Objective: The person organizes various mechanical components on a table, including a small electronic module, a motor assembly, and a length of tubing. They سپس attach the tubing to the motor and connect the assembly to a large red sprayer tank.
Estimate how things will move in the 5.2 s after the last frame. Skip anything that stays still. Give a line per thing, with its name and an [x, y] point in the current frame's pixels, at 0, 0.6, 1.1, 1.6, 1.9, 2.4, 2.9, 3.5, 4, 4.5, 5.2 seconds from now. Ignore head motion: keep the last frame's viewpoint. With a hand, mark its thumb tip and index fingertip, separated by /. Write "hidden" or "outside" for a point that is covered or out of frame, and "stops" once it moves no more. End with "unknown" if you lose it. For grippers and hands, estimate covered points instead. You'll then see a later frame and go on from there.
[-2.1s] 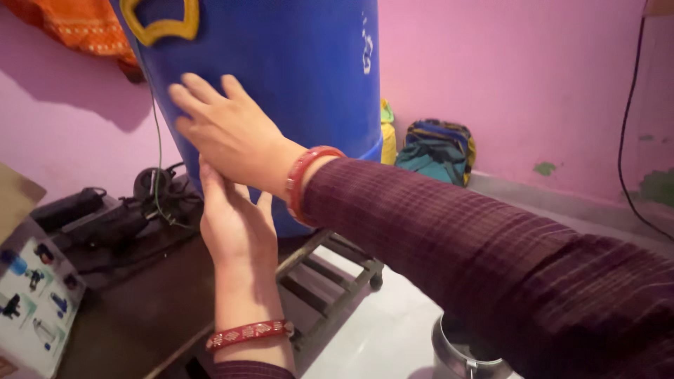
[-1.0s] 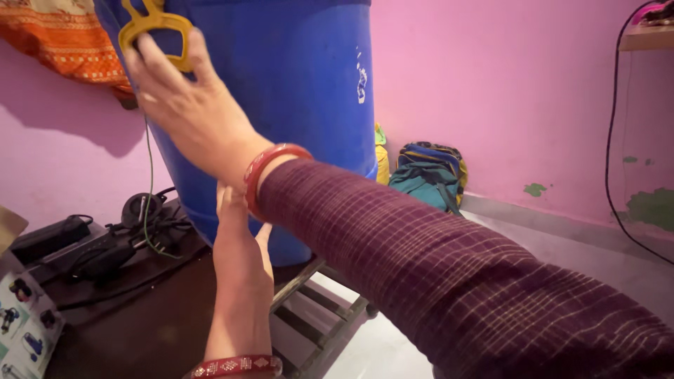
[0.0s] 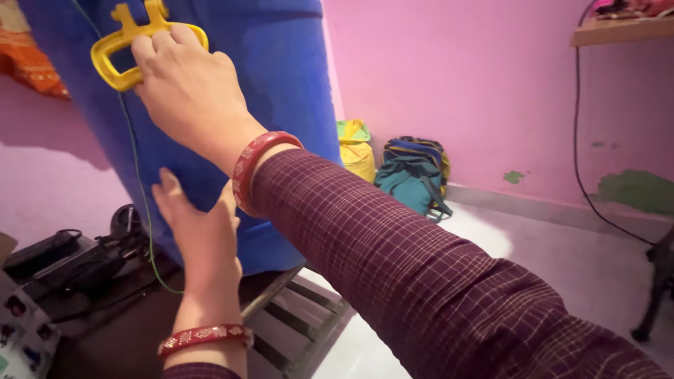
blue plastic jerry can with yellow handle: [200, 111] [211, 118] [264, 107] [384, 111] [430, 121] [454, 107] [466, 100] [478, 95] [483, 93] [487, 89] [454, 126]
left hand: [235, 180]/[166, 169] [270, 184]/[168, 181] [303, 157]/[204, 171] [409, 151]/[324, 142] [452, 160]/[383, 138] [468, 154]/[402, 147] [464, 143]/[433, 137] [472, 144]/[454, 141] [482, 141]/[454, 141] [484, 149]/[450, 152] [456, 196]/[419, 199]
right hand: [139, 87]/[148, 56] [202, 93]/[199, 70] [260, 101]/[282, 87] [436, 107]/[449, 102] [496, 112]/[507, 108] [521, 108]/[533, 103] [529, 108]/[547, 98] [544, 103]/[568, 91] [564, 93]/[587, 85] [562, 83]/[590, 82] [497, 151]/[504, 145]

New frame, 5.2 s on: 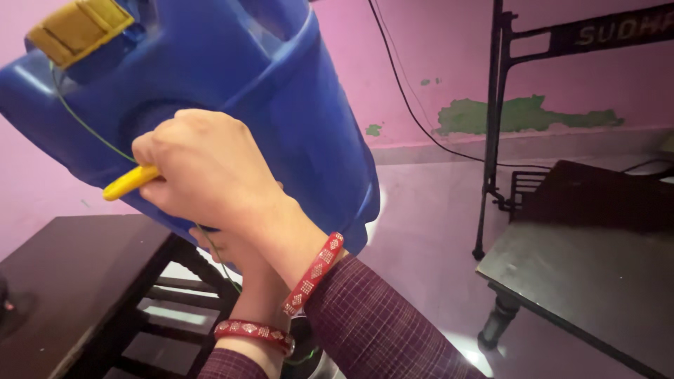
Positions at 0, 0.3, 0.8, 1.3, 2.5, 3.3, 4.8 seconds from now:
blue plastic jerry can with yellow handle: [211, 116] [254, 142] [310, 155] [332, 151] [315, 182] stops
left hand: [231, 204]/[192, 221] [238, 233]/[234, 228] [328, 220]/[279, 232] [342, 221]/[319, 209] [153, 344]/[141, 332] outside unknown
right hand: [149, 184]/[158, 173] [216, 185]/[220, 178] [271, 189]/[275, 187] [280, 192]/[295, 190] [158, 313]/[159, 296] outside unknown

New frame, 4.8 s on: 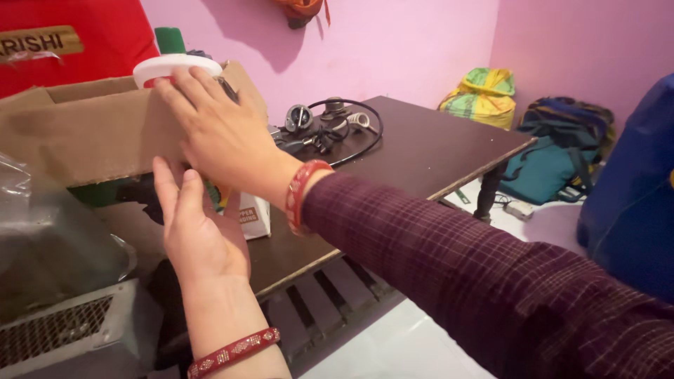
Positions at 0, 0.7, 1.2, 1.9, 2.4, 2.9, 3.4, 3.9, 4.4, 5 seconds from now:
open cardboard box with a glue bottle: [132, 153] [128, 154] [162, 150] [246, 151] [324, 147] [374, 134] [409, 131] [483, 123] [630, 120] outside
left hand: [190, 175]/[158, 154] [223, 129]/[181, 111] [270, 125]/[229, 108] [343, 150]/[272, 124] [385, 180]/[313, 136] [432, 173]/[337, 141] [475, 186]/[372, 149] [542, 186]/[442, 137] outside/[549, 142] outside/[652, 207]
right hand: [194, 136]/[164, 78] [146, 134]/[172, 105] [198, 122]/[220, 95] [273, 120]/[294, 110] [366, 121]/[376, 90] [405, 128]/[422, 103] [454, 145]/[468, 122] [523, 149]/[543, 126] [664, 144]/outside outside

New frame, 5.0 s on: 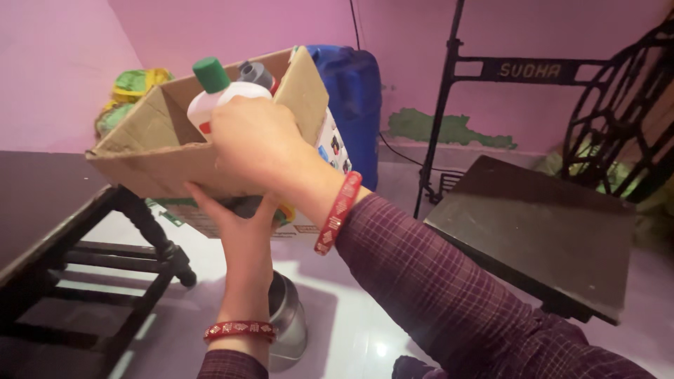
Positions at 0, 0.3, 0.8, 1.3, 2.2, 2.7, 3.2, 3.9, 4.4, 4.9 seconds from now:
open cardboard box with a glue bottle: [221, 153] [259, 180] [277, 209] [283, 226] [295, 226] stops
left hand: [277, 192]/[193, 185] [299, 208]/[228, 205] [313, 231]/[259, 227] [321, 245]/[279, 241] [236, 228]/[237, 224] [0, 275]/outside outside unknown
right hand: [231, 158]/[238, 145] [259, 171]/[263, 167] [286, 203]/[289, 193] [314, 224]/[313, 218] [216, 217]/[215, 214] outside outside unknown

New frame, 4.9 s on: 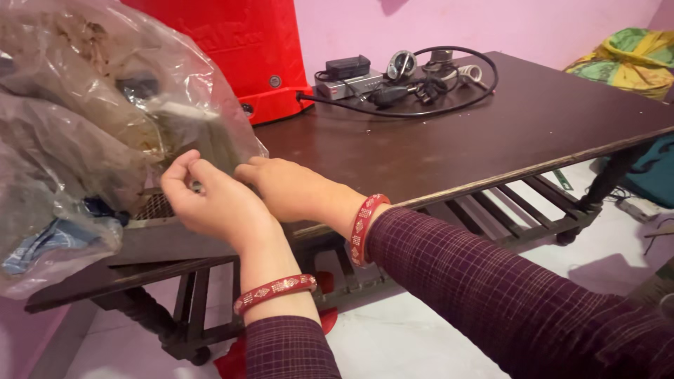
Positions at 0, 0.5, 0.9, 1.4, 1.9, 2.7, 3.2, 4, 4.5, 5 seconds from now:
gray metal power supply with mesh vent: [174, 226] [211, 219] [238, 210] [316, 190] [438, 164] outside outside outside outside outside
left hand: [195, 163]/[197, 156] [226, 150]/[229, 142] [280, 134]/[281, 131] [411, 126]/[401, 129] [509, 181]/[510, 133] outside outside outside outside outside
right hand: [250, 205]/[239, 182] [276, 208]/[271, 184] [319, 210]/[307, 172] [407, 196]/[385, 150] [516, 182]/[509, 142] outside outside outside outside outside

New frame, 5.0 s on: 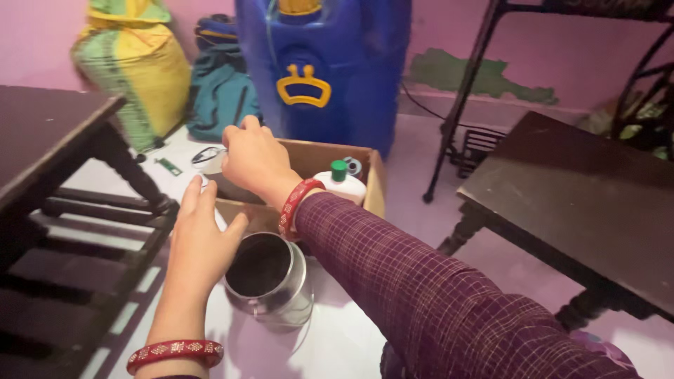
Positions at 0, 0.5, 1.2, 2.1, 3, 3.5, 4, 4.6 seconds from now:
left hand: [242, 216]/[208, 183] [68, 244]/outside outside unknown
right hand: [233, 156]/[229, 145] [55, 182]/[56, 169] outside unknown

